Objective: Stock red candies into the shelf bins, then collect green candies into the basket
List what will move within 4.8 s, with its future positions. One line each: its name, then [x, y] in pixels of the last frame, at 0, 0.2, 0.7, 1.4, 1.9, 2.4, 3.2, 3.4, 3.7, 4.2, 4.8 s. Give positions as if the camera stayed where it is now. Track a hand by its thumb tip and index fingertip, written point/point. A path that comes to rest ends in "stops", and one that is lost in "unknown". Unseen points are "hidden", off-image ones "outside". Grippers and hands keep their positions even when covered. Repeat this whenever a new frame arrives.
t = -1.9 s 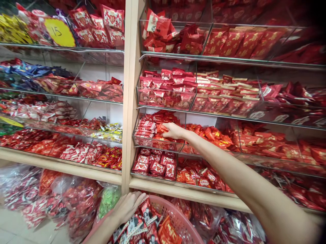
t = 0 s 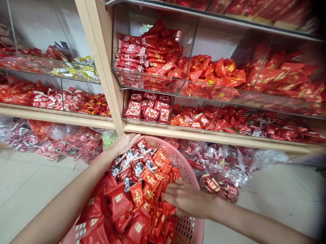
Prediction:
handful of red candy packets: [169, 206] [170, 215] [170, 224] [159, 241] [166, 232] outside [168, 229] [167, 231] outside [166, 238] outside
right hand: [175, 212]/[170, 205] [170, 211]/[173, 212] [175, 225]/[173, 221] outside/[157, 235] [174, 242]/[167, 230] outside/[161, 243] [181, 218]/[172, 215] [177, 210]/[173, 213] outside [178, 237]/[170, 233] [165, 243]/[160, 241]

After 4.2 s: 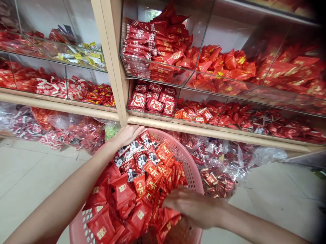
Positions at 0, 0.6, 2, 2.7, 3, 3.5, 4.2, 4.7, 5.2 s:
handful of red candy packets: [169, 220] [164, 229] [167, 215] hidden hidden hidden hidden hidden hidden
right hand: [179, 220]/[172, 216] [167, 225]/[162, 223] [168, 195]/[169, 193] [170, 191]/[158, 193] [179, 87]/[168, 90] [173, 56]/[165, 57] [182, 21]/[179, 25] [183, 21]/[181, 22] unknown

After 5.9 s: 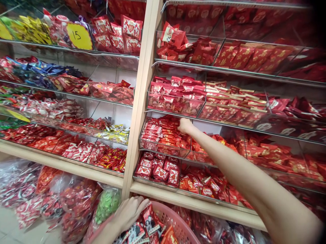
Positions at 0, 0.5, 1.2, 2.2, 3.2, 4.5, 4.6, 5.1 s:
small red candy packet: hidden hidden [144, 195] [145, 197] [145, 186] [141, 186] [141, 186] [142, 184]
small red candy packet: hidden hidden hidden hidden [151, 201] [146, 198] [146, 198] [147, 194]
small bunch of red candy packets: hidden hidden hidden hidden hidden [167, 131] [167, 131] [172, 126]
left hand: [147, 199]/[144, 208] [146, 198]/[146, 202] [150, 196]/[149, 203] [150, 196]/[150, 202] [153, 189]/[160, 203] [148, 187]/[155, 195] [148, 186]/[155, 193] [152, 185]/[155, 189]
right hand: [180, 131]/[180, 127] [186, 130]/[181, 128] [171, 135]/[170, 136] [181, 127]/[180, 126] [159, 183]/[161, 185] [169, 136]/[168, 133] [170, 137]/[168, 133] [170, 130]/[171, 127]

